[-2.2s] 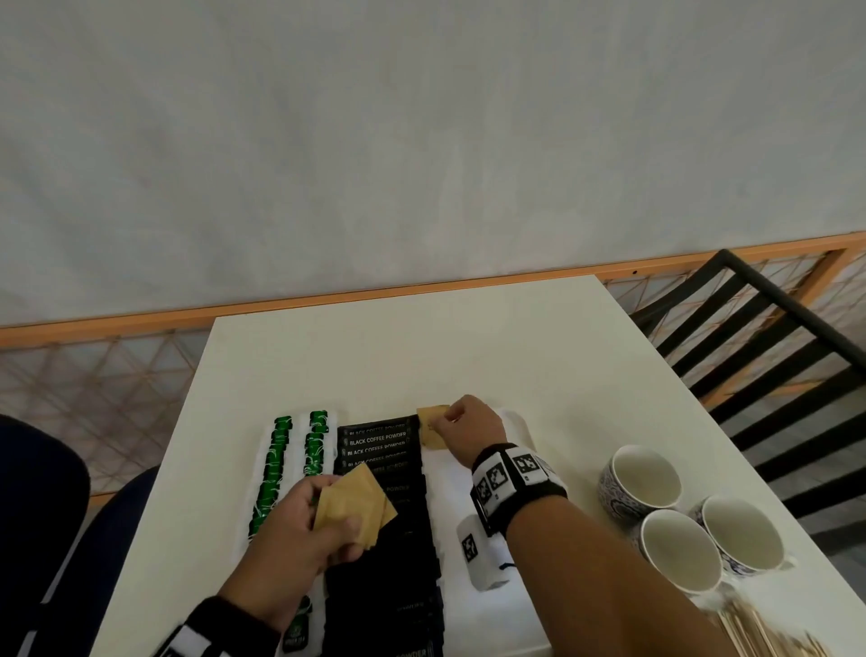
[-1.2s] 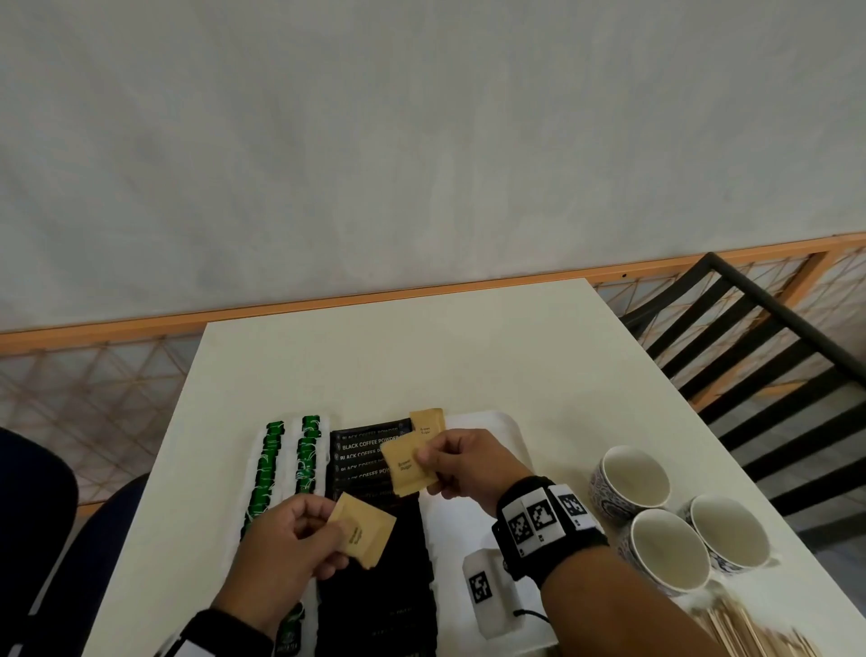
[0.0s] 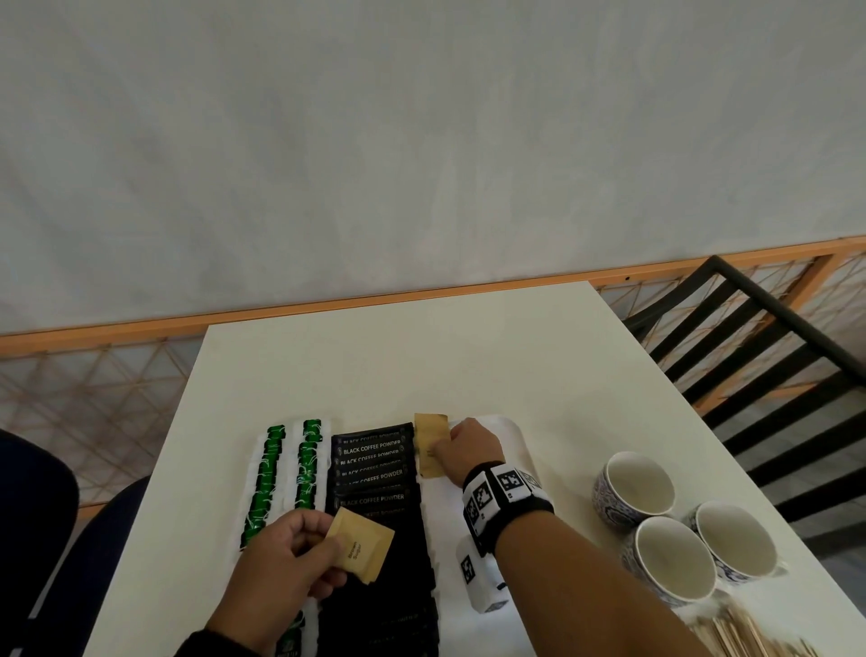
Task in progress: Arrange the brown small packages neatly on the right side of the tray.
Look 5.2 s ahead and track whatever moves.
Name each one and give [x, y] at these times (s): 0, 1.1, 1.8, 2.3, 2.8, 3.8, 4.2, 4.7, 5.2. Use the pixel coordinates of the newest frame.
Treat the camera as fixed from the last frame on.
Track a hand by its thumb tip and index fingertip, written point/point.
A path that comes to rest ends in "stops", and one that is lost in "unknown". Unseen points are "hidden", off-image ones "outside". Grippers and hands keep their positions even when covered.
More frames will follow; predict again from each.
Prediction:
small brown sugar packet: [359, 545] [373, 528] [433, 466] stops
small brown sugar packet: hidden hidden hidden hidden hidden outside [417, 596] [436, 513] [399, 541]
small brown sugar packet: hidden hidden hidden hidden hidden hidden [443, 640] [414, 611] [421, 608]
left hand: [339, 544]/[340, 537] [348, 526]/[355, 518] [340, 529]/[347, 517] [348, 548]/[355, 538] outside outside [409, 635]/[409, 621] [382, 599]/[386, 582] [386, 576]/[407, 580]
right hand: [442, 447]/[455, 438] [375, 506]/[384, 508] [434, 464]/[453, 465] [444, 459]/[457, 445] outside outside [433, 588]/[428, 580] [451, 509]/[455, 511] [432, 537]/[444, 533]

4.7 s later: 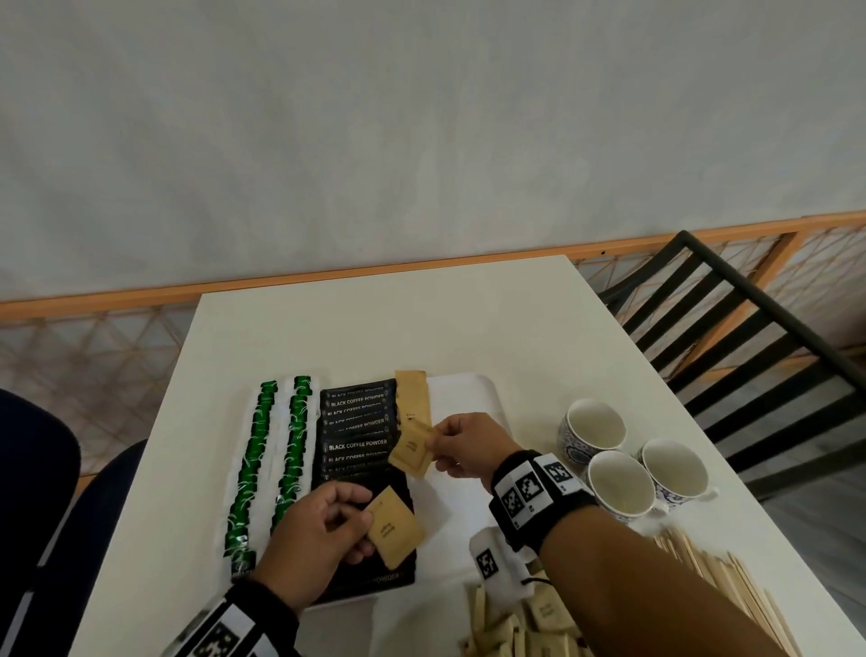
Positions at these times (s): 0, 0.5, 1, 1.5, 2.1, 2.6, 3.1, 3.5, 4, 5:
small brown sugar packet: [413, 447] [378, 463] [391, 490] [387, 495] [422, 429] [417, 428] [417, 424] [417, 424] hidden hidden
small brown sugar packet: [392, 527] [398, 523] [406, 543] [401, 547] [367, 526] [368, 515] [382, 494] [381, 498] [429, 444] [420, 451]
left hand: [364, 517]/[368, 504] [368, 498]/[386, 500] [385, 503]/[408, 487] [407, 491]/[406, 517] [339, 499]/[362, 499] [341, 496]/[358, 477] [353, 478]/[361, 451] [358, 483]/[364, 459] [358, 490]/[368, 473] [365, 518]/[374, 509]
right hand: [427, 446]/[431, 447] [408, 463]/[418, 457] [392, 512]/[406, 479] [387, 508]/[382, 483] [420, 427]/[422, 409] [418, 422]/[428, 399] [375, 502]/[396, 492] [406, 485]/[378, 464] [423, 446]/[442, 455] [424, 456]/[441, 437]

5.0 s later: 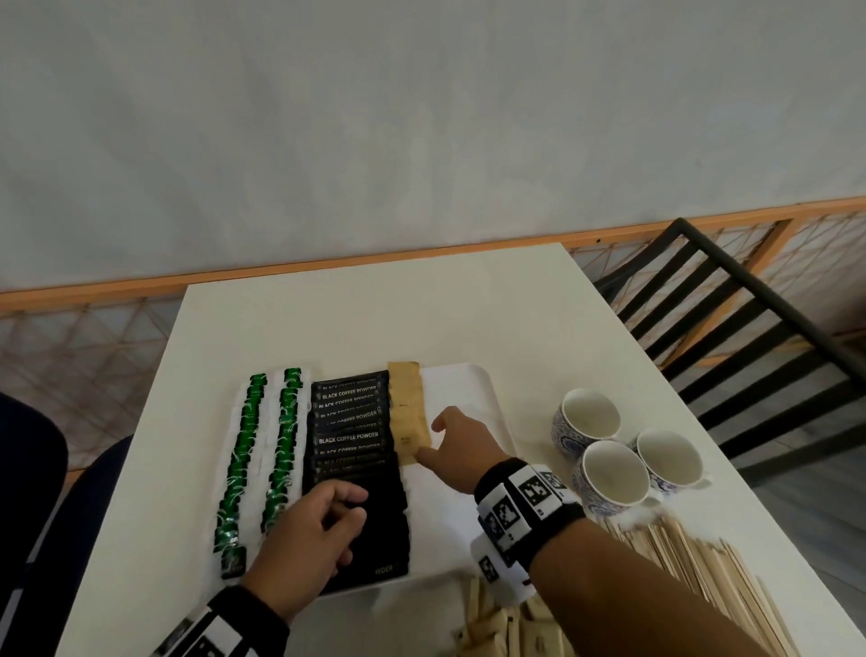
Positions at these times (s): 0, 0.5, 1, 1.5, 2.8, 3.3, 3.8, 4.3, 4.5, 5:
small brown sugar packet: hidden hidden hidden hidden [389, 520] [416, 451] [413, 452] [414, 449] [414, 449] hidden
small brown sugar packet: hidden hidden hidden [389, 529] [362, 487] [339, 491] [355, 491] [385, 512] [391, 508] [426, 463]
left hand: [357, 512]/[366, 503] [399, 626]/[401, 635] [395, 637]/[395, 646] [413, 560]/[428, 550] [376, 504]/[390, 502] [345, 487]/[359, 488] [355, 519]/[361, 486] [381, 531]/[386, 537] [377, 524]/[397, 504] [354, 511]/[367, 485]
right hand: [417, 448]/[435, 429] outside/[481, 598] [459, 645]/[465, 608] [393, 582]/[405, 536] [397, 515]/[390, 500] [426, 443]/[437, 457] [425, 438]/[440, 447] [381, 503]/[387, 499] [395, 472]/[390, 510] [424, 465]/[438, 459]

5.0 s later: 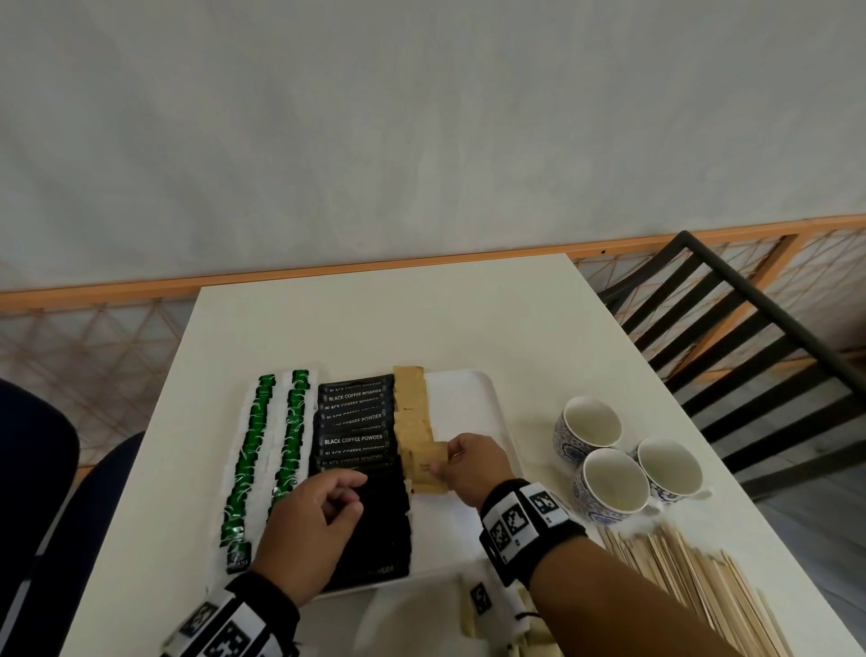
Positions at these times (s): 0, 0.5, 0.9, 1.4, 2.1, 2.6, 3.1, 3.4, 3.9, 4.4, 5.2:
small brown sugar packet: hidden hidden hidden hidden hidden hidden hidden hidden hidden [542, 620] [400, 486]
left hand: [357, 510]/[371, 485] [357, 515]/[367, 494] [368, 556]/[379, 549] [388, 618]/[396, 620] [391, 641]/[408, 626] [383, 637]/[394, 647] [393, 649]/[400, 651] outside outside [415, 621]/[430, 615] [393, 515]/[392, 485]
right hand: [427, 468]/[441, 463] [429, 465]/[442, 448] [438, 490]/[446, 470] outside/[574, 594] outside/[571, 621] outside outside outside outside outside/[530, 621] [406, 487]/[418, 498]

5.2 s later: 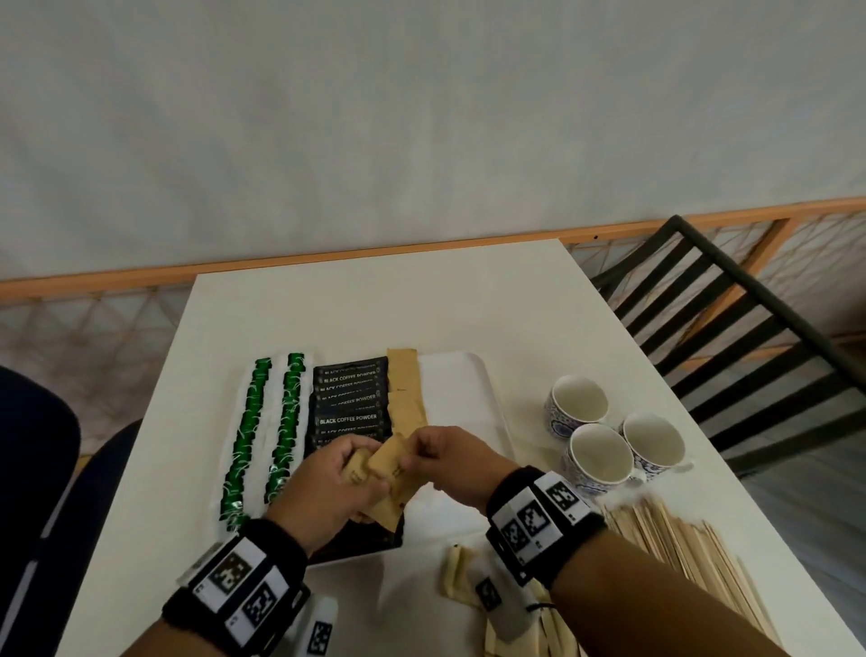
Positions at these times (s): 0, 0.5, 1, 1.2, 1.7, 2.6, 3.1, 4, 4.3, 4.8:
small brown sugar packet: [392, 459] [417, 456] [412, 461] hidden hidden hidden hidden hidden hidden hidden
small brown sugar packet: [383, 504] [359, 488] [363, 478] [374, 481] [429, 475] hidden hidden hidden hidden hidden
small brown sugar packet: [357, 469] [328, 474] [327, 471] [337, 472] [336, 496] [385, 488] [423, 481] [432, 505] stops
small brown sugar packet: [461, 574] [461, 574] [461, 574] [461, 574] [461, 574] [461, 574] [461, 574] [461, 574] [458, 589] [410, 549]
left hand: [386, 487]/[385, 458] [347, 484]/[348, 456] [354, 493]/[348, 454] [365, 494]/[358, 456] [338, 484]/[350, 470] [374, 512]/[375, 509] [356, 498]/[365, 514] [360, 524]/[366, 541] [371, 539]/[373, 553] [397, 525]/[397, 541]
right hand: [398, 461]/[410, 471] [427, 451]/[439, 462] [418, 437]/[432, 433] [374, 454]/[387, 464] [427, 474]/[435, 460] [382, 505]/[408, 500] [418, 483]/[444, 484] [470, 569]/[492, 546] [464, 577]/[475, 548] [429, 523]/[421, 521]

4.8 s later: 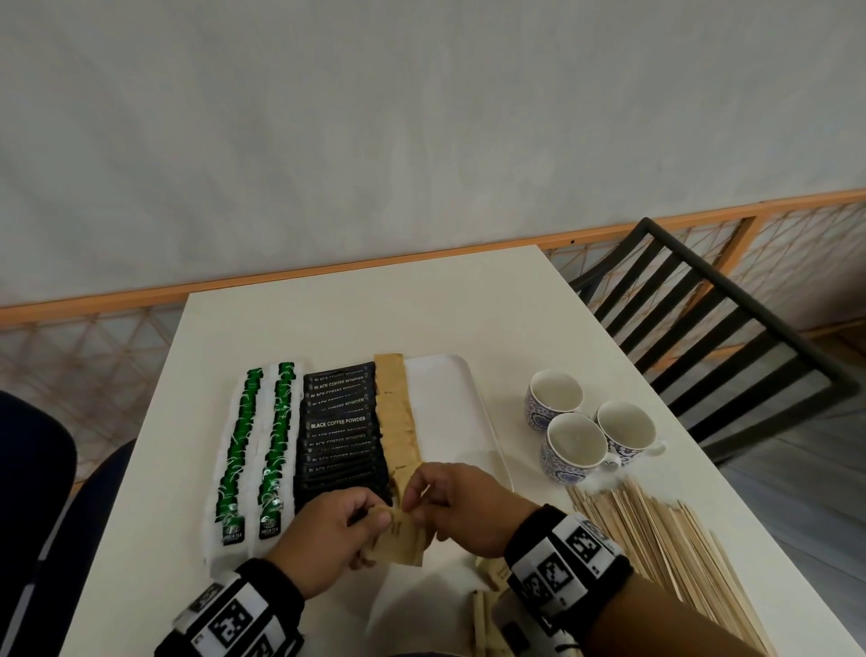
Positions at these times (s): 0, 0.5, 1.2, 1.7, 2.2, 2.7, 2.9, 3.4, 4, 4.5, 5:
small brown sugar packet: [398, 538] [389, 528] [388, 518] [420, 493] [411, 503] [413, 509] [413, 509] [413, 509] [413, 509] hidden hidden
small brown sugar packet: hidden [522, 507] [522, 507] [522, 507] [522, 507] [518, 512] [517, 513] [513, 518] [444, 506] [412, 512] [409, 508]
left hand: [384, 515]/[385, 530] [382, 513]/[391, 515] [387, 522]/[396, 515] [379, 504]/[396, 498] [379, 577]/[405, 551] [386, 553]/[398, 541] [371, 555]/[387, 536] [366, 574]/[383, 564] [400, 518]/[398, 542] [397, 527]/[389, 554] [373, 533]/[379, 542]
right hand: [414, 511]/[405, 508] [393, 535]/[389, 510] [385, 526]/[391, 493] [426, 499]/[448, 499] [422, 496]/[434, 480] [433, 495]/[440, 468] [501, 489]/[493, 477] [507, 536]/[510, 489] [449, 481]/[450, 492] [406, 521]/[433, 523] [413, 506]/[438, 505]

